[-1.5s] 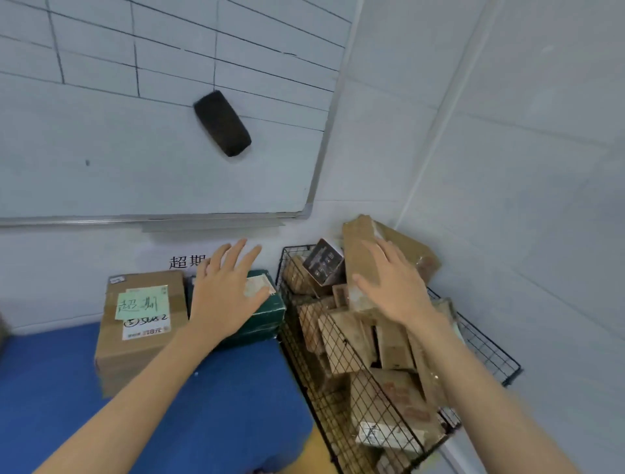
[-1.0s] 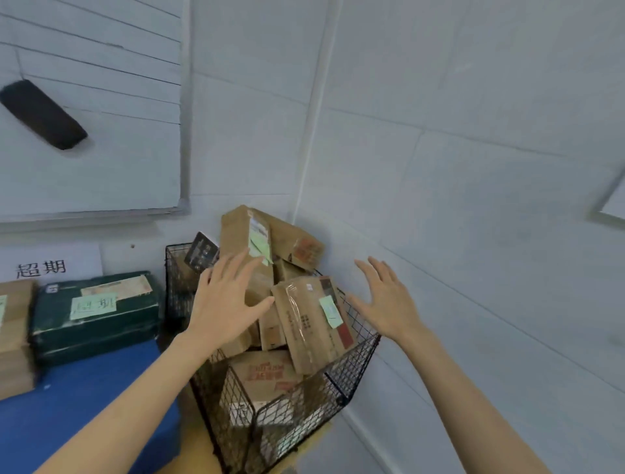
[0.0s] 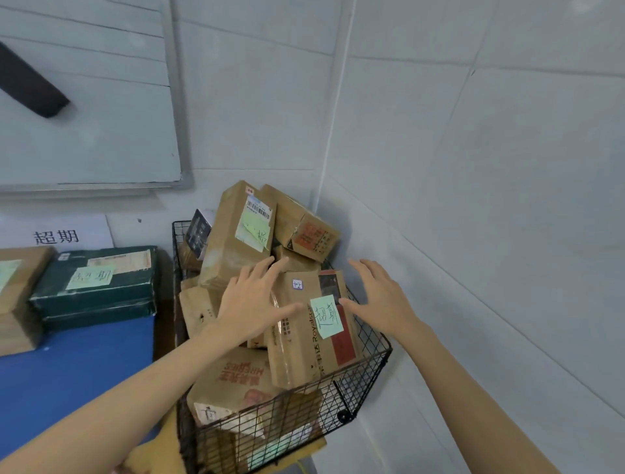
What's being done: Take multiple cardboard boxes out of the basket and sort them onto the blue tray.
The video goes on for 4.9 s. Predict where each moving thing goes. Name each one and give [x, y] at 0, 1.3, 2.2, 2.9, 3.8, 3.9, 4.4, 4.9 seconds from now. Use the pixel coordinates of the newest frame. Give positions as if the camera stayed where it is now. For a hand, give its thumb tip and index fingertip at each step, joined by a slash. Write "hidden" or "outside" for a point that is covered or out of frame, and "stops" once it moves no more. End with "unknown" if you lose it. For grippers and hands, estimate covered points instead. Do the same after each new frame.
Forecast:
flat Royalstar cardboard box with red stripe: [312, 327] [308, 333] [298, 231] [295, 181] [169, 236] [116, 243] outside outside
left hand: [306, 302]/[286, 254] [290, 309]/[282, 267] [274, 215]/[248, 189] [292, 179]/[222, 85] [148, 312]/outside [67, 340]/outside unknown
right hand: [338, 296]/[350, 256] [325, 296]/[329, 261] [328, 203]/[351, 176] [347, 159]/[376, 112] [250, 241]/[286, 132] [203, 252]/[244, 133] outside outside

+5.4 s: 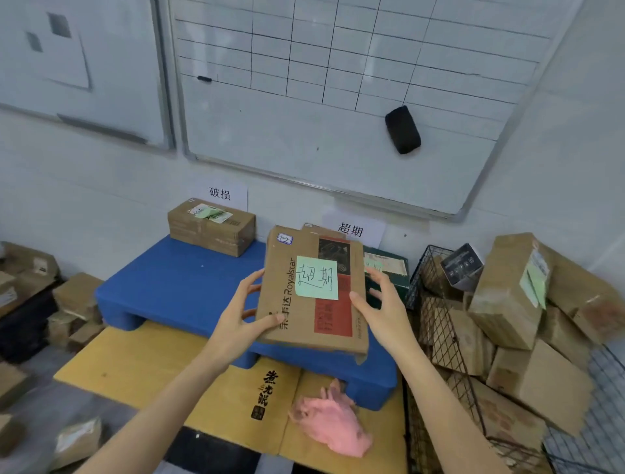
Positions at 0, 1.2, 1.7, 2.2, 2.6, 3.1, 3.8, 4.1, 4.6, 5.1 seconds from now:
flat Royalstar cardboard box with red stripe: [314, 291] [316, 325] [336, 332] [365, 330] [376, 330] stops
left hand: [288, 314]/[267, 269] [294, 339]/[285, 303] [313, 350]/[308, 311] [347, 347]/[339, 313] [362, 348]/[352, 316] [367, 344]/[357, 308] [405, 293]/[399, 266] [472, 304]/[458, 270] [538, 334]/[524, 284] [518, 330]/[515, 279]
right hand: [351, 292]/[363, 264] [355, 312]/[373, 291] [369, 308]/[386, 290] [394, 317]/[411, 302] [393, 318]/[410, 300] [392, 315]/[409, 297] [452, 294]/[472, 270] [511, 321]/[533, 288] [557, 349]/[572, 311] [526, 345]/[539, 306]

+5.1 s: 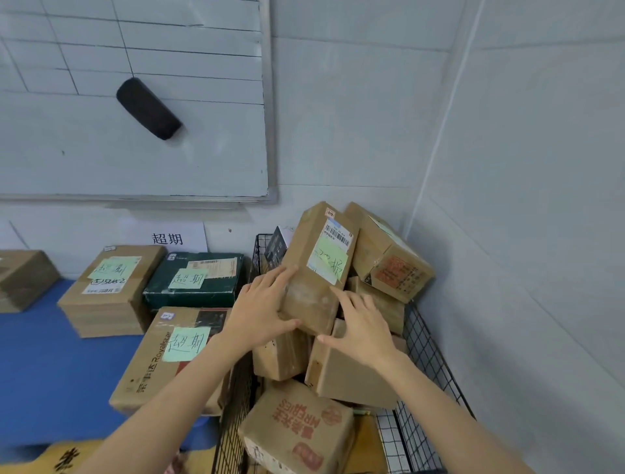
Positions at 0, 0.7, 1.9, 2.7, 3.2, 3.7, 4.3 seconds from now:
long plain taped cardboard box with green note: [317, 266] [313, 247] [261, 214] outside hidden outside outside
left hand: [303, 320]/[295, 262] [294, 308]/[281, 244] [260, 333]/[230, 240] outside unknown
right hand: [317, 333]/[333, 283] [313, 315]/[331, 257] [278, 295]/[290, 232] outside unknown

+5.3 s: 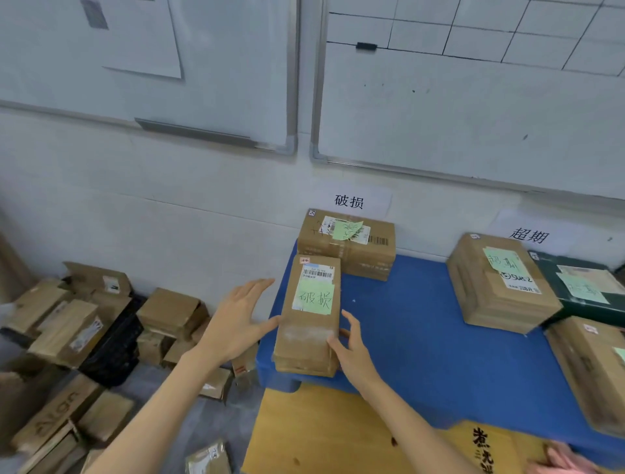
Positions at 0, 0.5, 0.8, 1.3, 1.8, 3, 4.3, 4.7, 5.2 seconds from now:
long plain taped cardboard box with green note: [310, 313] [303, 309] [295, 301] stops
left hand: [283, 314]/[273, 276] [272, 312]/[265, 277] [264, 312]/[260, 275] [296, 296]/[294, 259] [478, 298]/[467, 256] outside outside outside outside
right hand: [326, 330]/[339, 307] [299, 353]/[319, 309] [288, 342]/[310, 301] [323, 308]/[340, 280] [525, 319]/[555, 285] unknown

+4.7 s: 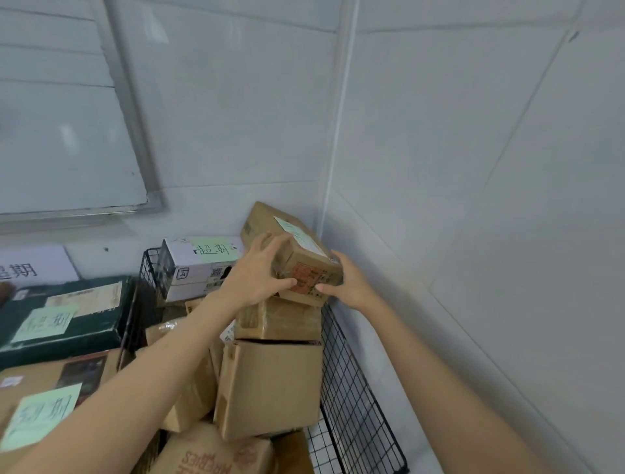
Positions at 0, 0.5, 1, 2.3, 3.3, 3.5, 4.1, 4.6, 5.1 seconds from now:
long cardboard box with red print and green note: [291, 254] [285, 245] [238, 201] hidden hidden hidden hidden hidden outside
left hand: [297, 282]/[291, 233] [289, 277]/[276, 236] [260, 259]/[215, 217] unknown
right hand: [311, 290]/[331, 256] [306, 286]/[319, 246] [262, 274]/[280, 210] outside unknown

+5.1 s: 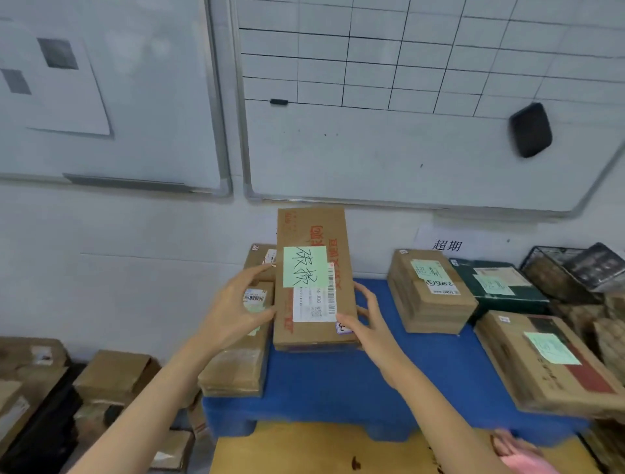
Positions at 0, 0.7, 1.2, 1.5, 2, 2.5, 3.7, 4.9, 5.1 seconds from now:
long cardboard box with red print and green note: [314, 278] [310, 342] [299, 336] [299, 339] [299, 339] hidden hidden hidden hidden
left hand: [276, 308]/[272, 266] [258, 328]/[253, 295] [255, 328]/[248, 296] [273, 318]/[268, 284] [395, 304]/[385, 267] outside outside outside/[614, 249] outside/[612, 248]
right hand: [336, 314]/[350, 283] [328, 357]/[342, 337] [313, 353]/[331, 331] [328, 337]/[340, 317] [445, 314]/[465, 282] outside outside outside outside

